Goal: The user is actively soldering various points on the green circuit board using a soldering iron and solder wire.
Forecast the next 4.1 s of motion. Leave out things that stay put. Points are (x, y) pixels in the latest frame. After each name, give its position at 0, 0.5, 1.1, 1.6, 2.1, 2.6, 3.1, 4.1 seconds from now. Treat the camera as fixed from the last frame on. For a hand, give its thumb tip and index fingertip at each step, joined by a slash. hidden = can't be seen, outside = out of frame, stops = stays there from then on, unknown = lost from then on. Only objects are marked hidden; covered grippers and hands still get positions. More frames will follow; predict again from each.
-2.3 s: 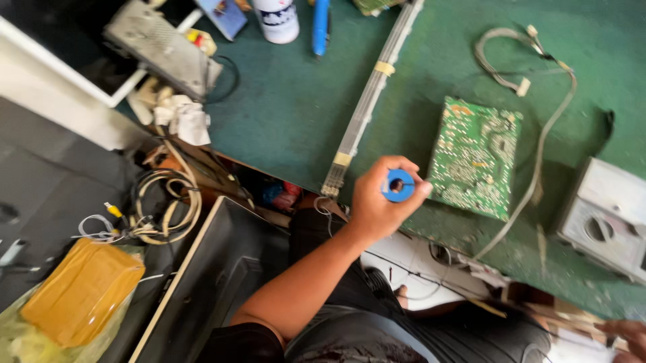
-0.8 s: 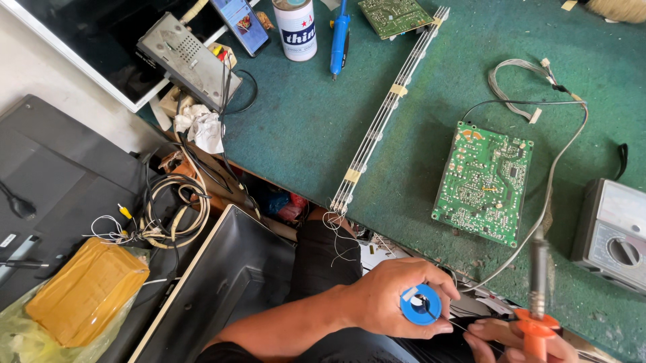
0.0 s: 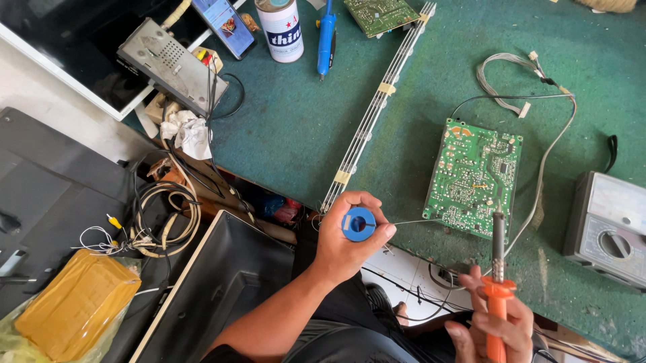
blue spool of solder wire: (358, 224) (362, 229) (393, 236) (412, 247) (411, 247) (411, 247) (406, 242) (403, 318)
orange-handled soldering iron: (497, 289) (561, 336) outside (556, 332) (544, 329) (542, 329) (546, 336) outside
left hand: (390, 228)/(376, 207) (393, 233)/(380, 215) (422, 237)/(411, 225) (439, 251)/(431, 241) (439, 251)/(430, 242) (439, 252)/(431, 242) (434, 246)/(425, 236) (399, 304)/(439, 280)
right hand: (459, 327)/(481, 322) (539, 338)/(541, 338) outside (576, 350)/(578, 346) (564, 347)/(565, 340) (561, 347)/(563, 341) (567, 358)/(566, 350) outside

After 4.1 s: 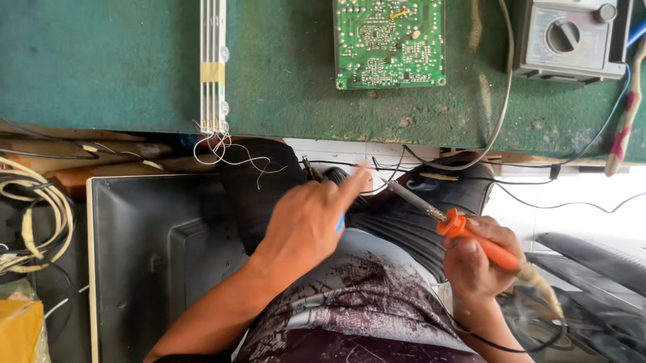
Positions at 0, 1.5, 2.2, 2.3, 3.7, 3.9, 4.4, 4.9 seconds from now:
blue spool of solder wire: (339, 222) (322, 214) (352, 192) (302, 132) (315, 103) (320, 101) stops
orange-handled soldering iron: (454, 225) (434, 245) (478, 196) (556, 101) (529, 147) (511, 138) (487, 131) (483, 129)
large green circuit board: (390, 12) (390, 12) (390, 12) (390, 12) (379, 1) stops
left hand: (333, 206)/(364, 167) (315, 228)/(338, 168) (392, 206)/(380, 154) (353, 136)/(323, 94) (350, 94)/(332, 75) (351, 93)/(325, 76) (352, 89)/(322, 86) (353, 89)/(322, 88)
right hand: (471, 244)/(474, 227) (447, 275)/(449, 270) (470, 238)/(479, 204) (501, 146)/(549, 133) (565, 161)/(555, 149) (541, 149)/(537, 140) (519, 143)/(517, 131) (512, 140)/(511, 128)

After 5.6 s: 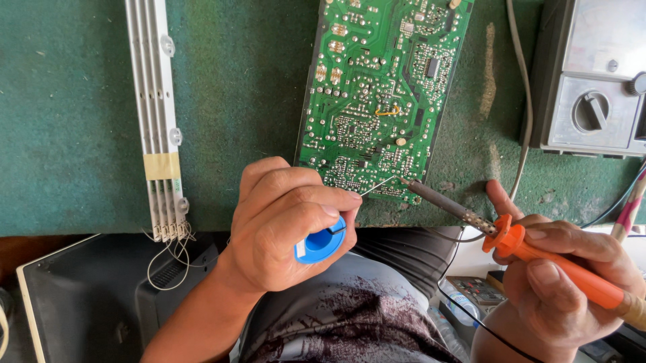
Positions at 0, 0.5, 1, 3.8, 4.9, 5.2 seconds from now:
blue spool of solder wire: (320, 239) (321, 239) (316, 239) (318, 252) (339, 246) (341, 246)
orange-handled soldering iron: (507, 238) (506, 238) (509, 238) (523, 181) (543, 221) (536, 219)
left hand: (353, 202)/(322, 226) (354, 203)/(327, 227) (356, 208)/(317, 231) (366, 230)/(337, 228) (379, 217)/(348, 226) (380, 215)/(358, 226)
right hand: (544, 267)/(539, 243) (545, 266)/(538, 242) (547, 266)/(541, 242) (541, 173)/(519, 162) (585, 241)/(581, 225) (578, 240)/(573, 223)

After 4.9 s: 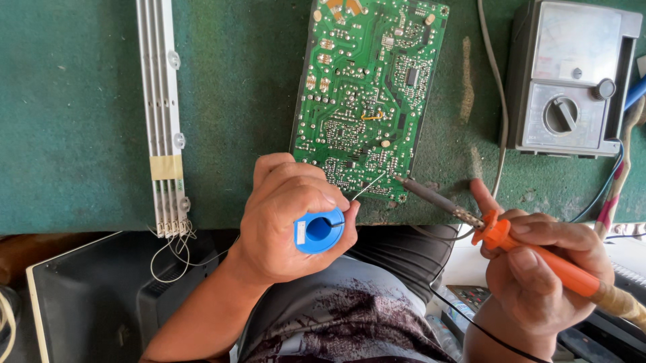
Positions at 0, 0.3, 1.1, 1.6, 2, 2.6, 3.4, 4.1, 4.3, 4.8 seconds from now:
orange-handled soldering iron: (495, 232) (488, 229) (486, 228) (486, 228) (485, 227) (484, 228) (499, 212) (496, 209) stops
left hand: (357, 209)/(329, 213) (358, 208)/(337, 214) (358, 209)/(338, 211) (358, 208)/(336, 211) (358, 206)/(338, 205) (355, 208)/(322, 206) (355, 206)/(335, 202) stops
right hand: (524, 252)/(524, 238) (518, 250)/(517, 235) (516, 247)/(515, 233) (515, 245)/(515, 232) (514, 249)/(515, 232) (514, 248)/(514, 232) (535, 225)/(530, 212) (532, 220)/(528, 202) stops

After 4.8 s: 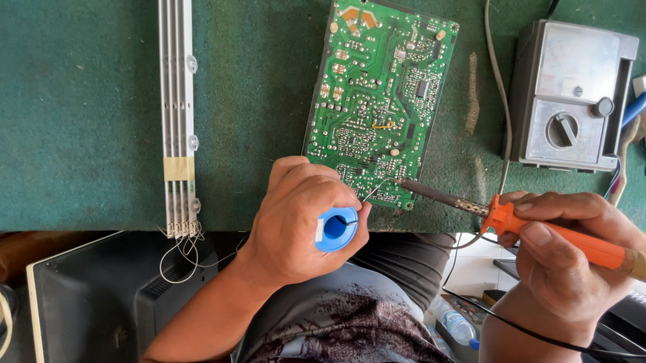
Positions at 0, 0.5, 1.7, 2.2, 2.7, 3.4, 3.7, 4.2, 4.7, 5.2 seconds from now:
blue spool of solder wire: (336, 228) (331, 230) (331, 230) (355, 240) (359, 237) stops
orange-handled soldering iron: (501, 217) (500, 218) (542, 223) (522, 233) (516, 228) (511, 230) stops
left hand: (368, 207)/(349, 205) (366, 210)/(347, 208) (371, 208)/(346, 217) (390, 209)/(371, 217) (391, 206)/(374, 211) stops
right hand: (538, 230)/(533, 212) (536, 229)/(533, 208) (579, 247)/(573, 225) (559, 247)/(551, 238) (551, 243)/(543, 234) (547, 243)/(542, 232) stops

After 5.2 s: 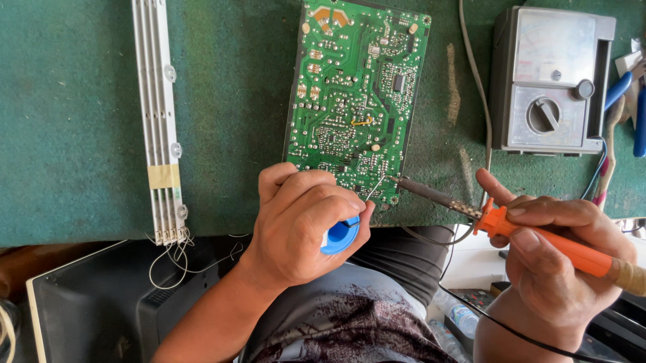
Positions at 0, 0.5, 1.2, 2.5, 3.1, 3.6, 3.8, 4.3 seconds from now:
blue spool of solder wire: (340, 234) (349, 235) (352, 233) (348, 230) (346, 231) (336, 229) (314, 236) (362, 300)
orange-handled soldering iron: (494, 220) (505, 221) (497, 220) (494, 220) (495, 221) (497, 223) (541, 246) (492, 289)
left hand: (370, 200)/(352, 208) (379, 201)/(361, 213) (379, 198)/(364, 207) (378, 198)/(360, 206) (377, 198)/(361, 207) (372, 197)/(345, 211) (357, 205)/(314, 222) (369, 290)/(374, 251)
right hand: (527, 233)/(523, 221) (539, 235)/(533, 223) (528, 230)/(523, 218) (526, 231)/(521, 221) (528, 232)/(522, 221) (531, 233)/(521, 226) (575, 264)/(570, 256) (441, 322)/(497, 330)

